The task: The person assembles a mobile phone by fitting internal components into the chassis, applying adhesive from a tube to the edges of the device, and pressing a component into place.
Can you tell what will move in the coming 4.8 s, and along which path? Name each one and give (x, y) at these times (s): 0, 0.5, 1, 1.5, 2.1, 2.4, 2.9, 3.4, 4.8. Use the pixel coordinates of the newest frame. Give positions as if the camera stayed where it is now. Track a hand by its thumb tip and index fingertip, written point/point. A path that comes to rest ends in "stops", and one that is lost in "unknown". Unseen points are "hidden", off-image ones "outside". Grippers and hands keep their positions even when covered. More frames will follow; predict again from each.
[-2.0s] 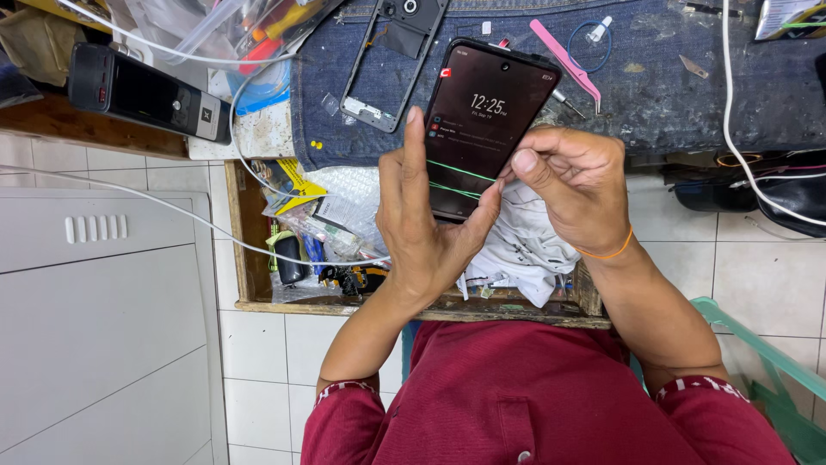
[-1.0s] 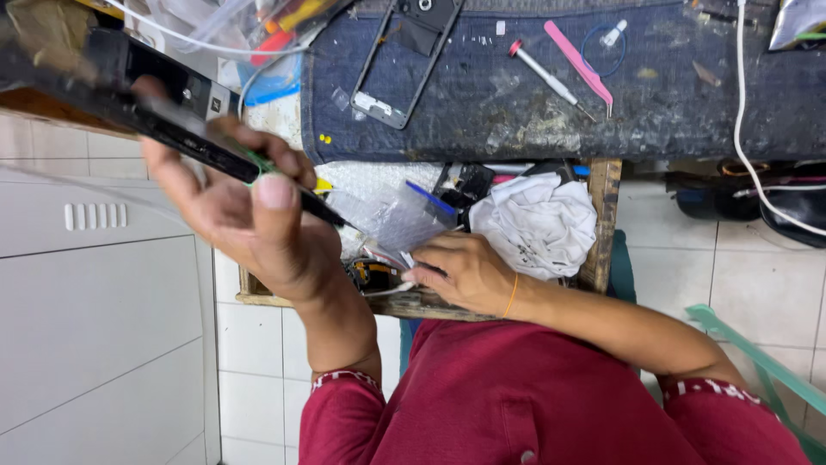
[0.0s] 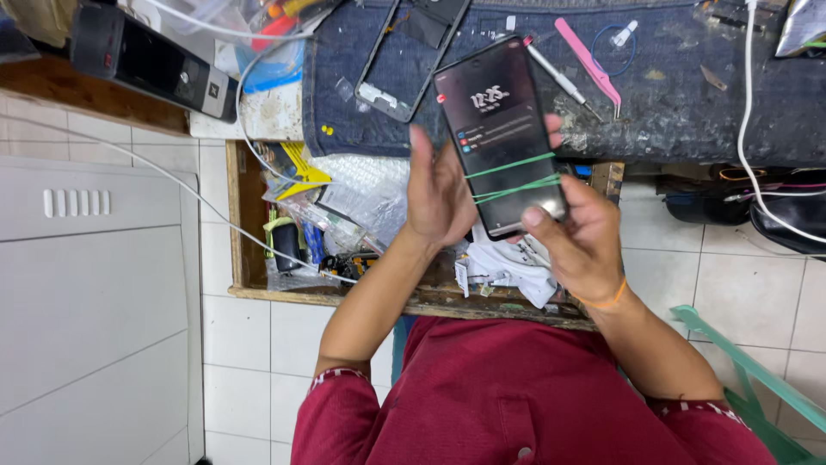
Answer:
black smartphone with exposed battery: (501, 137) (494, 150) (478, 147) (436, 137) (422, 136) (431, 141) (432, 139) (445, 148) (485, 190)
green rubber band: (514, 178) (497, 190) (483, 204) (466, 185) (452, 201) (446, 190) (449, 206) (511, 220) (511, 220)
left hand: (415, 140)/(519, 104) (432, 117)/(535, 138) (415, 104)/(516, 132) (355, 138)/(450, 91) (346, 145)/(434, 96) (353, 150)/(447, 101) (357, 141)/(457, 104) (411, 141)/(451, 104) (485, 204)/(490, 167)
right hand: (530, 211)/(521, 195) (513, 207)/(511, 198) (523, 215)/(524, 214) (494, 238)/(496, 224) (502, 239)/(504, 225) (491, 234)/(485, 233) (483, 245)/(485, 243) (490, 246)/(503, 190) (550, 162)/(561, 120)

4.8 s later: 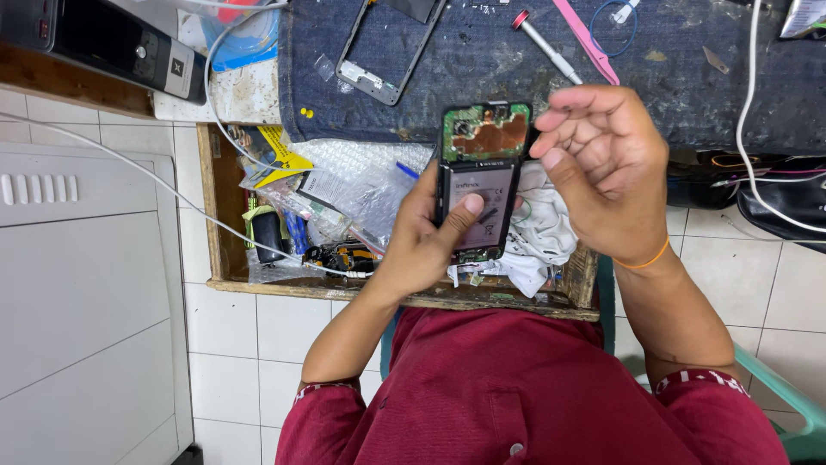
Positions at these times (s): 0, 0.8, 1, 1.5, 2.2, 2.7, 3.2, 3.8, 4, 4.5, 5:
black smartphone with exposed battery: (480, 181) (323, 167) (327, 164) (424, 157) (450, 190) (468, 205) (479, 209) (480, 216) (481, 214) (491, 176) (497, 155)
dark phone back frame: (391, 39) (374, 42) (418, 44) (490, 122) (441, 161) (463, 176) (475, 186) (478, 195) (479, 192) (489, 152) (517, 133)
left hand: (480, 197)/(485, 157) (267, 177)/(333, 131) (275, 173)/(340, 130) (368, 150)/(444, 135) (420, 164)/(449, 141) (453, 185)/(472, 159) (462, 190)/(480, 160) (462, 182)/(485, 159) (468, 188)/(483, 160) (485, 144)/(499, 122) (493, 120)/(507, 105)
right hand: (549, 151)/(563, 106) (411, 23)/(436, 32) (468, 15)/(487, 32) (527, 121)/(548, 145) (476, 172)/(504, 186) (478, 190)/(485, 152) (487, 155)/(510, 146) (487, 156)/(508, 147) (488, 149)/(508, 145) (525, 91)/(530, 99) (514, 106)/(549, 40)

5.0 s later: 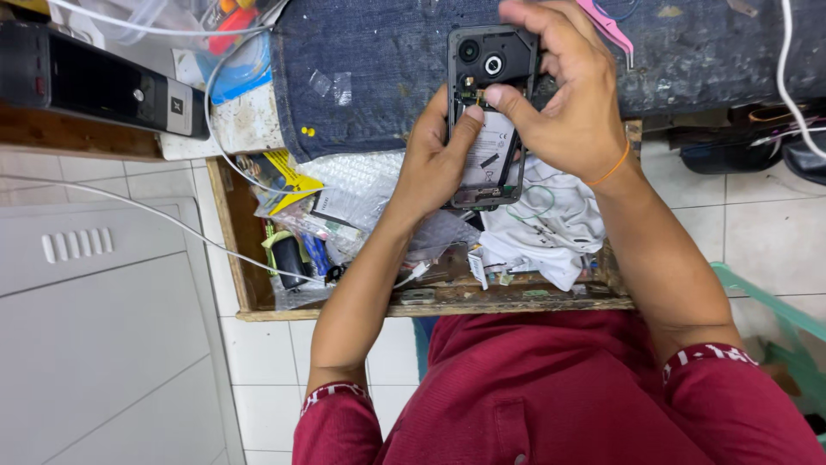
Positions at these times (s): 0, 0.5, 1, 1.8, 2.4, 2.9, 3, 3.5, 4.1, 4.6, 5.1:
black smartphone with exposed battery: (488, 142) (493, 143) (498, 154) (495, 157) (498, 159) (500, 158) stops
dark phone back frame: (490, 114) (499, 119) (505, 118) (500, 125) stops
left hand: (477, 109)/(489, 92) (480, 115)/(495, 105) (486, 124)/(494, 106) (483, 130)/(485, 110) (486, 131)/(487, 110) (484, 134)/(490, 114) (484, 133)/(493, 112) (487, 138)/(486, 116) (488, 140)/(488, 111) stops
right hand: (492, 91)/(509, 20) (526, 64)/(531, 25) (487, 119)/(517, 23) (483, 120)/(510, 37) (486, 121)/(515, 32) (490, 124)/(513, 34) (494, 117)/(514, 33) (482, 128)/(523, 22) (492, 127)/(519, 32) (490, 124)/(517, 32) (488, 124)/(511, 38)

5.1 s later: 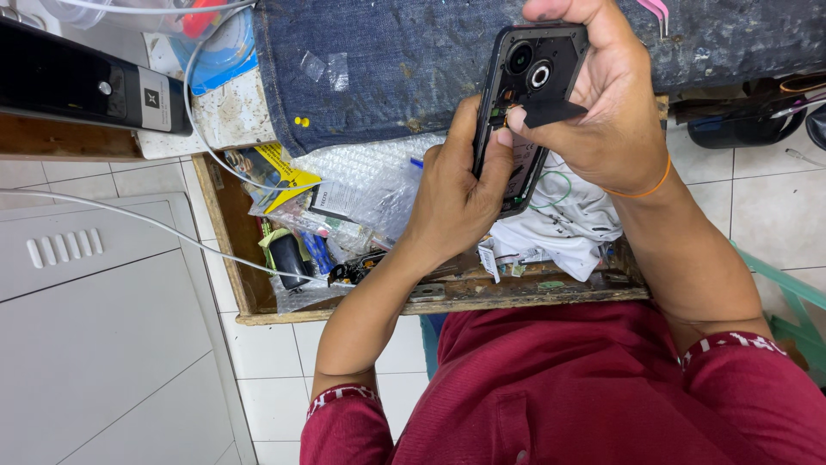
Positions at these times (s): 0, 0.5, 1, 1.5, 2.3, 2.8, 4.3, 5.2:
black smartphone with exposed battery: (521, 158) (493, 146) (504, 159) (515, 161) (519, 167) (517, 171) (497, 157) (496, 158)
dark phone back frame: (528, 116) (493, 117) (492, 128) (488, 141) (489, 148) (486, 149) (495, 127) (503, 133)
left hand: (507, 130)/(505, 94) (471, 103)/(488, 84) (458, 111)/(484, 83) (451, 133)/(477, 96) (454, 141)/(479, 103) (450, 142)/(475, 109) (456, 120)/(484, 94) (445, 107)/(488, 82)
right hand: (508, 114)/(535, 16) (565, 82)/(539, 0) (539, 100)/(560, 8) (544, 117)/(556, 50) (547, 122)/(561, 58) (549, 129)/(561, 56) (548, 96)/(545, 43) (548, 92)/(564, 19)

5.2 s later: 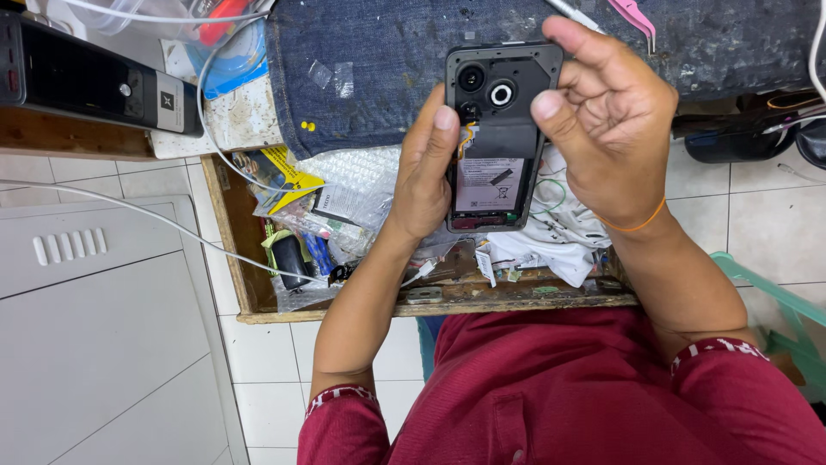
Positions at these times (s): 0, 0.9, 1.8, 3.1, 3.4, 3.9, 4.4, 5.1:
black smartphone with exposed battery: (493, 161) (454, 115) (442, 101) (540, 283) (508, 295) (486, 299) (501, 300) (506, 303)
dark phone back frame: (499, 137) (442, 94) (443, 97) hidden hidden hidden (492, 255) (494, 259)
left hand: (443, 111)/(485, 89) (409, 115)/(406, 50) (464, 139)/(384, 62) (529, 251)/(530, 229) (484, 263)/(485, 239) (438, 261)/(471, 250) (481, 275)/(488, 245) (477, 283)/(484, 257)
right hand: (542, 97)/(557, 29) (450, 176)/(461, 82) (457, 156)/(460, 93) (574, 218)/(573, 215) (536, 227)/(533, 222) (510, 251)/(509, 249) (538, 261)/(524, 256) (537, 277)/(528, 258)

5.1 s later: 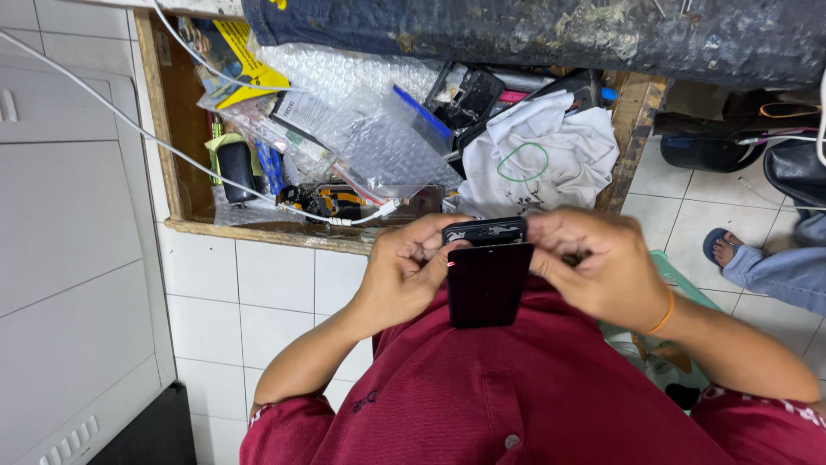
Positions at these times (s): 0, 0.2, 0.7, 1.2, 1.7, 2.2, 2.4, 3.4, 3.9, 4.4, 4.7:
black smartphone with exposed battery: (488, 276) (489, 275) (485, 271) (503, 232) (551, 191) (595, 167) (595, 161) (575, 167) (595, 150) (527, 156) (442, 166)
dark phone back frame: (485, 226) (486, 225) (482, 214) (481, 177) (518, 145) (559, 134) (560, 142) (524, 141) (551, 129) (526, 94) (451, 153)
left hand: (461, 248)/(476, 221) (461, 250)/(474, 222) (459, 240)/(472, 213) (476, 220)/(475, 160) (495, 204)/(494, 187) (508, 245)/(506, 233) (516, 256)/(514, 233) (487, 209)/(490, 196) (487, 234)/(490, 215) (507, 249)/(431, 117) (430, 145)/(427, 106)
right hand: (526, 255)/(523, 233) (529, 256)/(538, 254) (520, 271)/(528, 246) (528, 240)/(511, 245) (582, 203)/(559, 181) (646, 180)/(607, 149) (648, 162)/(607, 143) (600, 206)/(574, 197) (645, 177)/(605, 150) (533, 192)/(548, 171) (490, 230)/(497, 200)

